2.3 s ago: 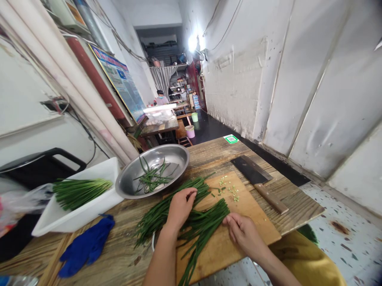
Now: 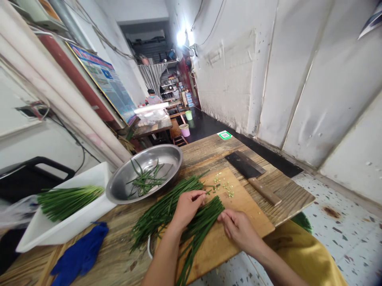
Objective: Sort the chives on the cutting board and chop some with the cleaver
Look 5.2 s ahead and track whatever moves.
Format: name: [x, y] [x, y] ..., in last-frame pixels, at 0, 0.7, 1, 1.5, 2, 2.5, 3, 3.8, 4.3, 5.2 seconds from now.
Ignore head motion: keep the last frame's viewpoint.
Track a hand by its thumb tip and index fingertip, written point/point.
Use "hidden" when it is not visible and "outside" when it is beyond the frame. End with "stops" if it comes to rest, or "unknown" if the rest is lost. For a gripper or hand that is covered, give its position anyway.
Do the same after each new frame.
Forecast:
bunch of chives on a bamboo skewer: [202, 222] [203, 222] [204, 220] [201, 224] [197, 218] [175, 141] [173, 215] [202, 233] [202, 228] [202, 229]
left hand: [206, 195]/[207, 194] [206, 198]/[209, 196] [209, 201]/[213, 197] [211, 201]/[209, 214] [204, 233]/[206, 206] [183, 224]/[186, 223] unknown
right hand: [221, 213]/[219, 224] [221, 214]/[219, 225] [222, 214]/[220, 225] [219, 212]/[221, 224] [217, 202]/[217, 209] [194, 133]/[199, 142] [208, 197]/[208, 204] [224, 212]/[223, 222] stops

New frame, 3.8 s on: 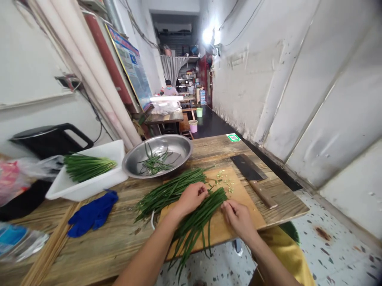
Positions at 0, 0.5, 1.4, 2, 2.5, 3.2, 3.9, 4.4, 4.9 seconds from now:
left hand: [206, 194]/[207, 196] [209, 188]/[209, 186] [209, 189]/[211, 184] [209, 193]/[216, 190] [215, 202]/[217, 202] [214, 191]/[214, 187] stops
right hand: [224, 203]/[222, 212] [223, 203]/[220, 212] [222, 202]/[220, 212] [224, 204]/[221, 213] [228, 215]/[224, 218] [225, 206]/[223, 216] stops

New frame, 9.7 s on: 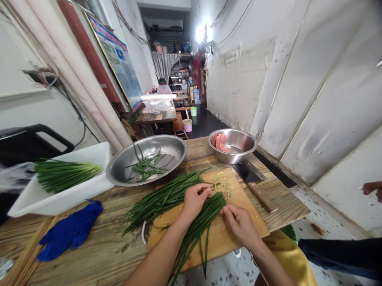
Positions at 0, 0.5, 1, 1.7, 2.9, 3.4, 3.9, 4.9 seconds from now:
left hand: [211, 189]/[213, 187] [211, 192]/[215, 189] [203, 191]/[207, 191] [203, 192]/[205, 190] [204, 190]/[208, 187] [208, 189]/[210, 189] [210, 190]/[213, 187] [209, 195]/[218, 193]

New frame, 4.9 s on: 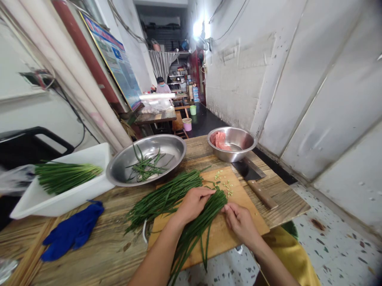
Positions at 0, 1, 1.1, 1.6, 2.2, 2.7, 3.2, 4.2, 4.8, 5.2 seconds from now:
left hand: [209, 194]/[218, 191] [201, 188]/[205, 183] [201, 187]/[204, 180] [207, 188]/[211, 185] [208, 188]/[211, 186] [207, 188]/[211, 189] [208, 187]/[211, 185] [208, 189]/[213, 186] [201, 189]/[203, 189] [203, 191]/[203, 194]

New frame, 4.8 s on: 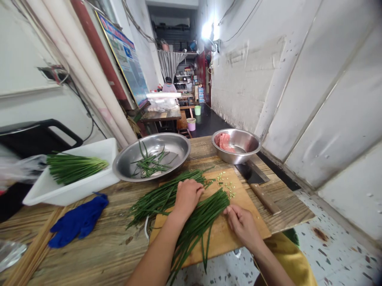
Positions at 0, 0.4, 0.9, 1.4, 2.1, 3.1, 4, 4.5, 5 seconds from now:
left hand: [204, 189]/[205, 189] [205, 192]/[205, 194] [209, 188]/[213, 188] [213, 190]/[216, 187] [212, 189]/[216, 188] [212, 191]/[217, 189] [206, 189]/[207, 192] [210, 192]/[212, 189] [213, 189]/[214, 188]

